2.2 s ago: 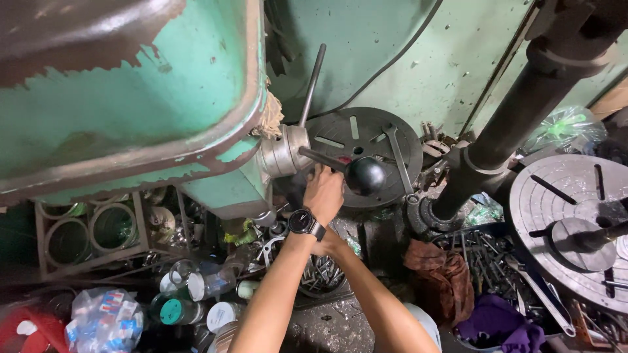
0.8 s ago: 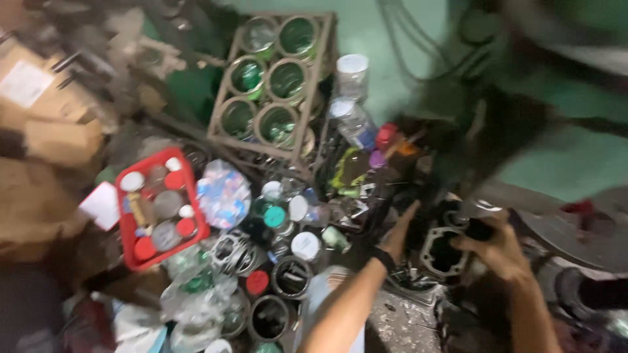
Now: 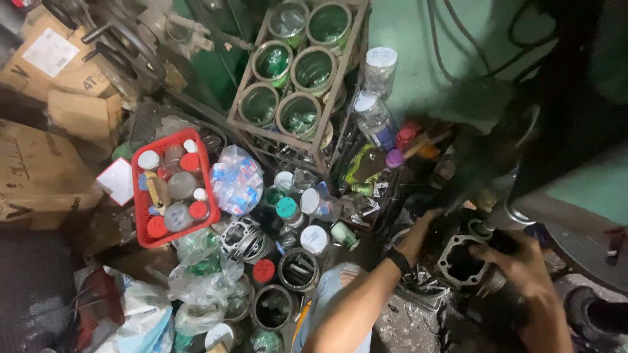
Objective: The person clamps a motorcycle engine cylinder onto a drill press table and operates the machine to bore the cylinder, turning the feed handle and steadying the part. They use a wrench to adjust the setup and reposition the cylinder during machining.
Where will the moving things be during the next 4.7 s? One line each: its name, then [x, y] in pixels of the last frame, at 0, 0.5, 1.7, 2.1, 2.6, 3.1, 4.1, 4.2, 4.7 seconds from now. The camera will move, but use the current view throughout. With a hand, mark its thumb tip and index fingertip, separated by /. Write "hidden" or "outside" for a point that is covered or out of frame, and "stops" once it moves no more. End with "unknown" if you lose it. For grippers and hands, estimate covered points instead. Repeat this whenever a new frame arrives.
motorcycle engine cylinder head: [464, 261] [464, 259] [459, 260] [459, 258] [454, 254] stops
left hand: [439, 210]/[456, 217] [435, 209]/[453, 210] [433, 209]/[449, 212] [432, 207]/[445, 209] [434, 208]/[450, 214] [426, 208]/[436, 210] [422, 210]/[431, 209] [424, 209]/[434, 207] [431, 209]/[445, 215]
right hand: [477, 251]/[486, 236] [477, 247]/[483, 233] [476, 250]/[484, 227] [476, 249]/[488, 224] [475, 247]/[490, 223] [479, 251]/[489, 217] stops

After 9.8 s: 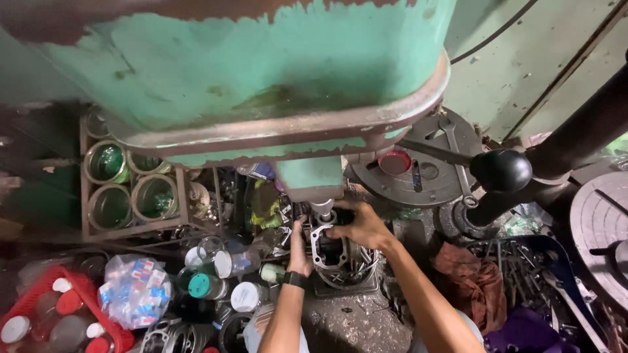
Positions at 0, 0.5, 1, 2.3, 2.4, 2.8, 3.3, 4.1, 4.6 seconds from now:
motorcycle engine cylinder head: [330, 247] [324, 236] [317, 241] [340, 242] [341, 242] [346, 246] stops
left hand: [301, 219]/[318, 216] [359, 261]/[356, 248] [388, 179]/[394, 170] [304, 212]/[315, 207] [310, 212]/[317, 206] [310, 215]/[322, 209] [309, 218]/[325, 214] [310, 218]/[322, 212] [308, 220]/[319, 211]
right hand: [330, 235]/[332, 205] [335, 231]/[332, 202] [337, 231]/[336, 212] [341, 233]/[340, 200] [340, 235]/[338, 206] [346, 235]/[348, 216] [341, 238]/[346, 208] [340, 236]/[343, 208] [341, 236]/[340, 212]

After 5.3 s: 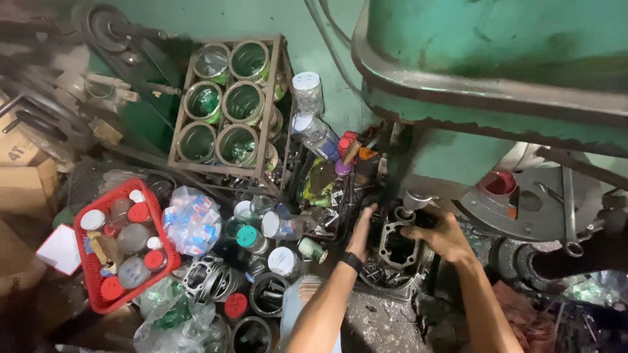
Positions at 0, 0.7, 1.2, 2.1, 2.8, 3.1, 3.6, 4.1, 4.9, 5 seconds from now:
motorcycle engine cylinder head: [400, 244] [401, 246] [408, 247] [410, 248] [418, 247] [419, 245] [412, 248] [403, 247] [396, 246] [397, 246]
left hand: [369, 208]/[378, 205] [372, 209]/[385, 209] [373, 209]/[389, 211] [377, 210]/[393, 212] [380, 211]/[393, 211] [383, 209]/[397, 211] [380, 211]/[397, 214] [375, 209]/[393, 213] [367, 207]/[385, 208] [367, 207]/[383, 206]
right hand: [404, 234]/[409, 208] [406, 235]/[410, 213] [412, 234]/[415, 211] [417, 234]/[420, 218] [434, 239]/[424, 231] [432, 240]/[425, 229] [420, 235]/[423, 221] [412, 234]/[413, 221] [400, 233]/[403, 213] [402, 235]/[405, 218]

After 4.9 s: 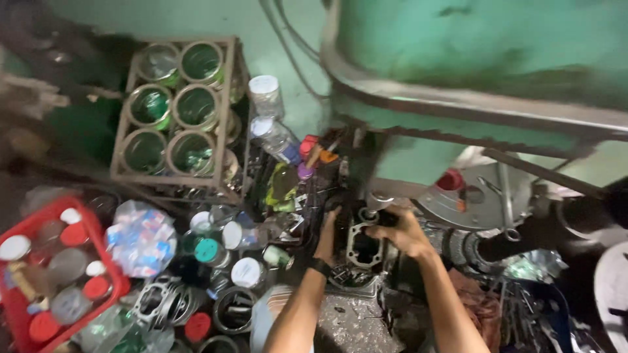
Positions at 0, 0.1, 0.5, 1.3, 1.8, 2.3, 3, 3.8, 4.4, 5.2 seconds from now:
motorcycle engine cylinder head: [365, 245] [366, 245] [365, 248] [363, 246] [361, 248] [360, 247] [361, 248] [361, 246] [332, 228] [341, 232]
left hand: [335, 209]/[352, 209] [336, 210]/[350, 207] [343, 212]/[360, 216] [338, 211]/[349, 212] [336, 212]/[348, 212] [337, 212]/[351, 217] [335, 214]/[345, 213] [334, 214]/[345, 214] [450, 203]/[457, 191] [433, 197]/[437, 188]

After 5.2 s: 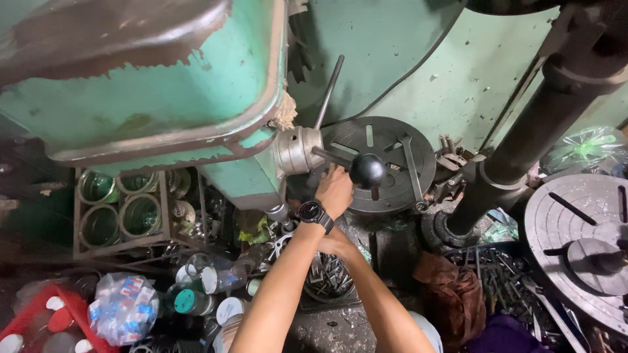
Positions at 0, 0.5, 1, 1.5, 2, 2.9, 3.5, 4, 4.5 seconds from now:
motorcycle engine cylinder head: [282, 248] [298, 246] [296, 247] [298, 250] [294, 249] [296, 251] [297, 251] [294, 253] [291, 251]
left hand: [347, 191]/[348, 182] [207, 251]/[253, 233] [266, 222]/[282, 217] [264, 226]/[288, 221] [266, 225]/[288, 223] [265, 229]/[282, 222] [267, 227]/[284, 220] [266, 227]/[285, 223] [268, 225]/[290, 223]
right hand: [303, 241]/[306, 224] [300, 232]/[298, 213] [290, 237]/[290, 214] [291, 238]/[292, 220] [287, 238]/[290, 221] [286, 240]/[288, 221] [286, 240]/[289, 222] [284, 239]/[289, 218] [285, 238]/[287, 216]

